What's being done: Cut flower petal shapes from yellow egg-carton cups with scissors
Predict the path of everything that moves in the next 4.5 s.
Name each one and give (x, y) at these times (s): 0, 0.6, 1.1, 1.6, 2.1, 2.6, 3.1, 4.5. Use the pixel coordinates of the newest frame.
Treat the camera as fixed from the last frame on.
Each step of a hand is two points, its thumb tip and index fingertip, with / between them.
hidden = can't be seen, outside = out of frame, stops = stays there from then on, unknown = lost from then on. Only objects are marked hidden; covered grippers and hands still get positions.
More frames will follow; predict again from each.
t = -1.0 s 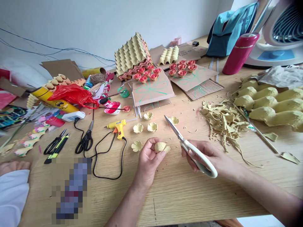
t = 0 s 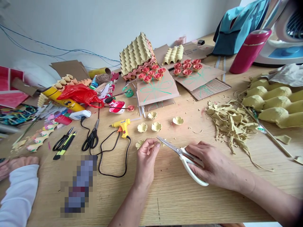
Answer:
white-handled scissors: (184, 156) (183, 151) (183, 153) (183, 154) (185, 157) (185, 159) (186, 160) (190, 146)
yellow egg-carton cup: (161, 143) (163, 144) (170, 146) (172, 149) (173, 150) (172, 151) (170, 152) (180, 162)
left hand: (160, 143)/(159, 144) (163, 144)/(161, 144) (168, 147)/(167, 146) (170, 149)/(171, 149) (171, 151)/(172, 152) (170, 152)/(172, 153) (171, 153)/(168, 157) (185, 164)/(178, 155)
right hand: (185, 163)/(192, 164) (185, 159)/(191, 156) (185, 162)/(189, 156) (185, 165)/(188, 156) (185, 168)/(191, 163) (186, 170)/(194, 166) (186, 173)/(195, 169) (183, 160)/(186, 157)

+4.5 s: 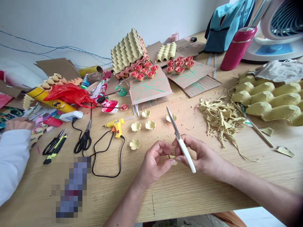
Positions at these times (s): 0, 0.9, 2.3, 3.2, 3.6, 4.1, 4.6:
white-handled scissors: (181, 143) (177, 151) (179, 155) (180, 141) (184, 137) (182, 137) (181, 144)
yellow egg-carton cup: (172, 159) (156, 144) (159, 149) (173, 158) (173, 157) (168, 147) (156, 142)
left hand: (177, 161)/(171, 152) (161, 146)/(159, 146) (165, 151)/(164, 150) (177, 163)/(171, 150) (178, 166)/(174, 145) (176, 156)/(170, 139) (162, 148)/(154, 135)
right hand: (175, 157)/(178, 153) (180, 160)/(184, 157) (179, 164)/(186, 159) (175, 156)/(178, 151) (177, 156)/(178, 147) (173, 153)/(177, 145) (177, 157)/(180, 156)

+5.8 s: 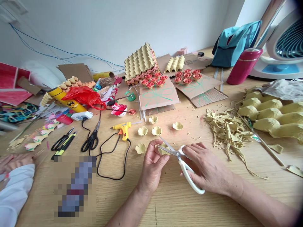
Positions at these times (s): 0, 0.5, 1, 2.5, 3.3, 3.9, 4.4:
white-handled scissors: (182, 160) (181, 161) (184, 163) (193, 148) (197, 153) (185, 160) (183, 158)
yellow egg-carton cup: (163, 149) (165, 151) (165, 153) (178, 160) (173, 162) (165, 149) (164, 149)
left hand: (170, 155)/(162, 144) (172, 156)/(164, 146) (171, 158)/(164, 146) (183, 169)/(177, 149) (172, 161)/(176, 149) (164, 148)/(160, 146) (163, 148)/(159, 144)
right hand: (180, 169)/(186, 164) (181, 173)/(186, 164) (182, 174)/(192, 170) (183, 164)/(184, 157) (196, 150)/(192, 166) (185, 164)/(194, 169) (185, 164)/(191, 164)

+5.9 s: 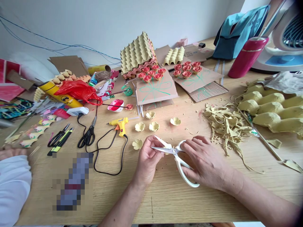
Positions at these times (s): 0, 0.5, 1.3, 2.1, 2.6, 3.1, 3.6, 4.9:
white-handled scissors: (178, 156) (179, 159) (180, 160) (186, 152) (186, 153) (183, 154) stops
yellow egg-carton cup: (167, 148) (167, 150) (167, 151) (124, 120) (163, 140) (162, 143) (163, 144) (164, 147)
left hand: (166, 148)/(160, 141) (166, 149)/(160, 139) (166, 149)/(159, 137) (125, 120)/(119, 114) (162, 138)/(156, 126) (162, 140)/(156, 127) (166, 142)/(159, 128) (167, 145)/(158, 132)
right hand: (179, 163)/(184, 157) (179, 167)/(186, 164) (179, 169)/(188, 168) (183, 158)/(195, 164) (181, 157)/(192, 163) (183, 158)/(193, 164) (182, 163)/(189, 163) (181, 165)/(189, 162)

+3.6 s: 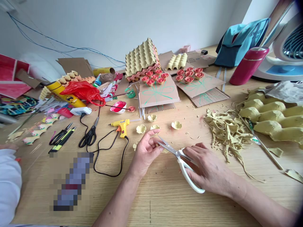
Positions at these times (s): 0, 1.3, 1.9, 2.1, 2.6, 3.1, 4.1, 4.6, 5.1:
white-handled scissors: (182, 160) (182, 160) (183, 158) (188, 152) (189, 149) (189, 151) (189, 155) (195, 152) (185, 158)
yellow egg-carton cup: (164, 148) (165, 151) (166, 150) (166, 151) (174, 162) (177, 164) (161, 145) (164, 149) (161, 147)
left hand: (167, 146)/(160, 131) (168, 149)/(160, 135) (168, 149)/(160, 135) (170, 151)/(162, 136) (185, 169)/(177, 146) (182, 161)/(179, 146) (169, 151)/(164, 133) (172, 156)/(169, 142) (169, 150)/(163, 138)
right hand: (182, 167)/(189, 167) (181, 170)/(189, 167) (182, 164)/(190, 168) (182, 159)/(187, 160) (181, 163)/(182, 160) (181, 164)/(183, 160) (182, 161)/(193, 167) (189, 157)/(190, 166) (180, 163)/(189, 168)

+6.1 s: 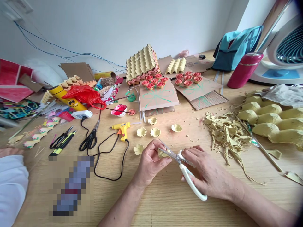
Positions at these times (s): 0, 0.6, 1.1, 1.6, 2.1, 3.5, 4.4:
white-handled scissors: (183, 165) (183, 167) (184, 167) (185, 167) (185, 167) (193, 150) (196, 152)
left hand: (174, 158)/(164, 153) (175, 161)/(165, 156) (175, 162)/(165, 155) (172, 160)/(163, 149) (170, 159)/(161, 144) (175, 162)/(168, 143) (166, 152)/(166, 152)
right hand: (180, 174)/(186, 170) (180, 178)/(188, 173) (181, 179)/(190, 174) (183, 177)/(192, 175) (183, 176)/(192, 176) (184, 163)/(186, 160) (194, 154)/(190, 160)

